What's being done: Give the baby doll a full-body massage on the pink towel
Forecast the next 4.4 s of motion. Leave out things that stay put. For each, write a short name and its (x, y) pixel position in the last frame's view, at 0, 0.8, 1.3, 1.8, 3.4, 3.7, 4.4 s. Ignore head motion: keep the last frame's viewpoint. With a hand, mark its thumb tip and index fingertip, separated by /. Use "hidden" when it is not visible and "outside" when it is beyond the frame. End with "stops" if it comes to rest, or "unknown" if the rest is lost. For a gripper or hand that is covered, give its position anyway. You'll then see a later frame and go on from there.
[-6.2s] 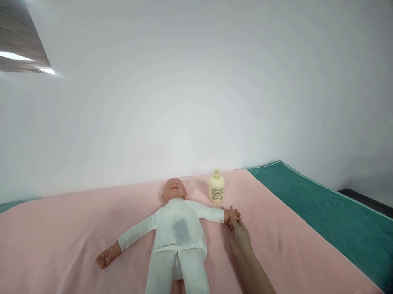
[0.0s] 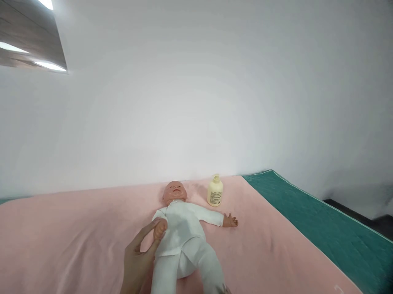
left hand: (160, 230)/(157, 222) (151, 226)/(148, 218) unknown
right hand: (169, 202)/(170, 194) (194, 237)/(188, 227) (159, 189)/(164, 181) (166, 193)/(164, 188) (165, 189)/(166, 186) unknown

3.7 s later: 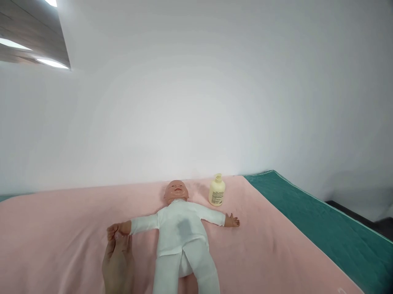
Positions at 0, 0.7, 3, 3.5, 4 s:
left hand: (121, 231)/(121, 225) (170, 238)/(174, 227) (144, 225)/(137, 221) (119, 235)/(116, 234) (141, 229)/(134, 225)

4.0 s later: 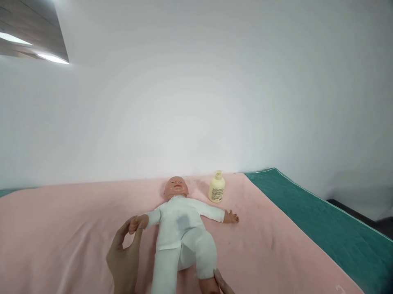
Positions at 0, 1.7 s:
left hand: (141, 224)/(134, 219) (124, 225)/(121, 226)
right hand: (200, 255)/(201, 240) (166, 182)/(168, 180)

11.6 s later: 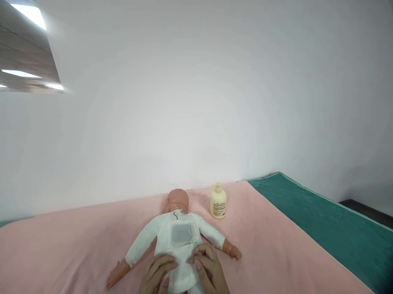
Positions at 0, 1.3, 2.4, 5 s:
right hand: (198, 258)/(187, 265) (196, 253)/(188, 249) (185, 222)/(181, 229) (190, 251)/(183, 260)

